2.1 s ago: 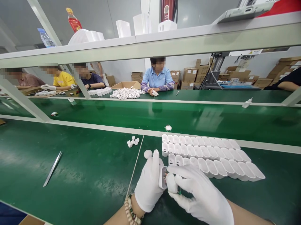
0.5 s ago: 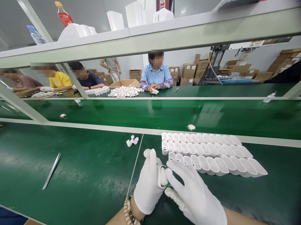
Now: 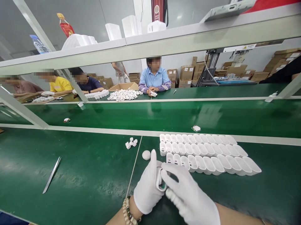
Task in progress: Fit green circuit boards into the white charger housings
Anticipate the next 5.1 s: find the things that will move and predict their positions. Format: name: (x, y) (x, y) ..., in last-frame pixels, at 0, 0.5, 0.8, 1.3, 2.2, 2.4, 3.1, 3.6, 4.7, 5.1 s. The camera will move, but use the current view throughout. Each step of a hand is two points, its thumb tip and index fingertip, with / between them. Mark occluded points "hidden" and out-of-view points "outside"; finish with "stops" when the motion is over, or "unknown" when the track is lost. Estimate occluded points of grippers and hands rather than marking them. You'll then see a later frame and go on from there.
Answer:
white charger housing: (160, 179) (176, 211) hidden hidden (223, 218) (220, 216) (214, 132) (279, 125) stops
green circuit board with white top: (162, 181) (172, 210) (184, 216) (190, 193) (194, 196) (194, 197) (200, 126) hidden hidden hidden
white charger housing: (163, 148) (163, 148) (163, 148) (163, 148) (163, 148) (163, 148) (163, 148) (160, 148) (184, 169) (185, 171)
green circuit board with white top: (196, 129) (196, 129) (196, 129) (196, 129) (196, 129) (196, 129) (196, 129) hidden (199, 173) (200, 175)
left hand: (164, 175)/(153, 151) (175, 204)/(175, 167) (194, 216)/(180, 160) (215, 216)/(176, 149) (208, 212)/(179, 154) (208, 211)/(182, 154) (166, 160)/(167, 148) (159, 151)/(161, 149) (187, 176)/(190, 159) (188, 177)/(190, 158)
right hand: (171, 187)/(161, 175) (172, 211)/(156, 181) (189, 220)/(166, 189) (202, 182)/(195, 190) (196, 190)/(191, 190) (193, 189)/(189, 192) (197, 133)/(198, 136) (242, 113)/(243, 109) (207, 179)/(198, 173) (210, 181)/(210, 188)

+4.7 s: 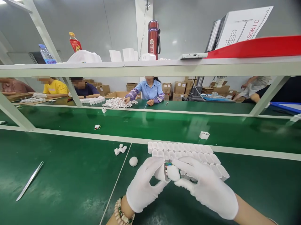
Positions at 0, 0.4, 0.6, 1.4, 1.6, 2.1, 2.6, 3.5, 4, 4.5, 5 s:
white charger housing: (162, 171) (164, 172) (165, 173) (164, 178) (168, 187) (172, 194) (171, 199) (171, 134) (170, 139) stops
green circuit board with white top: (172, 173) (173, 173) (174, 173) (169, 177) (169, 185) (173, 192) (172, 197) (174, 131) hidden hidden hidden
white charger housing: (150, 147) (150, 147) (150, 147) (150, 147) (150, 147) (150, 147) (150, 147) (150, 147) (149, 148) (147, 148) (156, 158)
green circuit board with white top: (97, 127) (97, 127) (97, 127) (97, 127) (97, 127) (97, 127) (97, 127) (97, 127) (97, 127) (106, 138) hidden
left hand: (165, 178)/(167, 161) (166, 179)/(167, 161) (166, 180)/(167, 162) (170, 186)/(166, 154) (174, 192)/(168, 156) (180, 207)/(168, 161) (180, 211)/(169, 163) (152, 155)/(152, 148) unknown
right hand: (179, 179)/(172, 173) (181, 181)/(180, 186) (183, 180)/(175, 183) (167, 190)/(162, 172) (171, 178)/(174, 188) (169, 188)/(168, 189) (170, 193)/(169, 191) (173, 141)/(173, 138) unknown

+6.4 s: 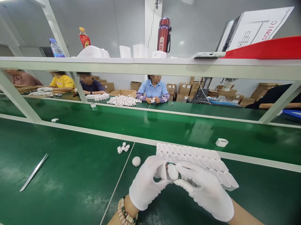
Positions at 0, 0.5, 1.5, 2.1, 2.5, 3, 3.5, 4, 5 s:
white charger housing: (163, 171) (163, 172) (164, 173) (167, 197) (169, 205) (171, 207) (172, 199) (174, 197) (174, 142)
green circuit board with white top: (172, 172) (171, 172) (172, 173) (173, 198) (176, 206) (179, 207) (179, 199) (182, 198) (174, 146)
left hand: (170, 177)/(168, 162) (170, 177)/(169, 164) (168, 181)/(169, 164) (177, 192)/(175, 191) (182, 199)/(180, 196) (181, 191)/(180, 192) (184, 209)/(178, 208) (182, 210)/(179, 207) (159, 166)/(156, 167)
right hand: (177, 177)/(178, 182) (180, 175)/(173, 180) (176, 182)/(169, 175) (170, 207)/(167, 197) (173, 214)/(160, 165) (171, 212)/(158, 180) (177, 190)/(171, 191) (174, 195)/(168, 183) (170, 142)/(170, 143)

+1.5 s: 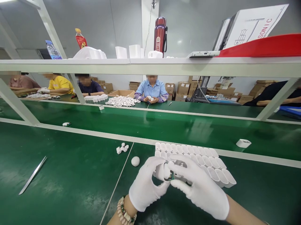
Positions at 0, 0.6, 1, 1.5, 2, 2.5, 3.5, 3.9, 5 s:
white charger housing: (162, 172) (165, 196) (169, 203) (171, 205) (172, 197) (173, 195) (171, 142) (179, 144) (213, 152)
green circuit board with white top: (168, 171) (168, 195) (166, 205) (166, 208) (167, 197) (169, 195) (175, 138) hidden hidden
left hand: (166, 180)/(167, 163) (175, 191)/(173, 189) (180, 198)/(178, 195) (179, 189)/(178, 191) (182, 207)/(176, 206) (180, 208)/(178, 205) (158, 165)/(154, 166) (158, 179)/(155, 177) (158, 178)/(155, 172)
right hand: (174, 181)/(166, 174) (168, 205)/(165, 196) (170, 212)/(159, 165) (169, 210)/(156, 179) (175, 189)/(169, 190) (172, 193)/(166, 182) (168, 142)/(168, 142) (165, 143)/(164, 139) (164, 205)/(159, 209)

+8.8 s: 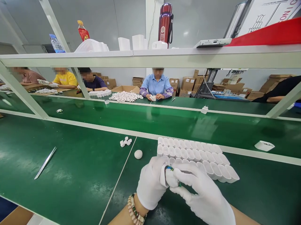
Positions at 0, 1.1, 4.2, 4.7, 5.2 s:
white charger housing: (164, 176) (160, 173) (181, 132) stops
left hand: (168, 168)/(168, 160) (165, 168)/(167, 161) (156, 157)/(158, 156) (150, 155)/(155, 149) (155, 158)/(160, 154)
right hand: (179, 181)/(174, 182) (168, 190)/(162, 168) (164, 172)/(168, 177) (162, 210)/(168, 213) (160, 211)/(166, 213)

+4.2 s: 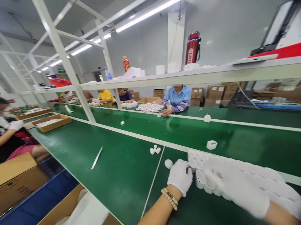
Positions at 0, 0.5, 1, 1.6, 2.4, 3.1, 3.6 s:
white charger housing: (192, 164) (192, 164) (191, 163) (178, 152) (180, 163) (183, 174) (176, 165)
left hand: (190, 168)/(192, 168) (183, 165)/(188, 160) (189, 170)/(193, 166) (177, 150)/(173, 146) unknown
right hand: (205, 186)/(209, 192) outside outside outside outside outside outside

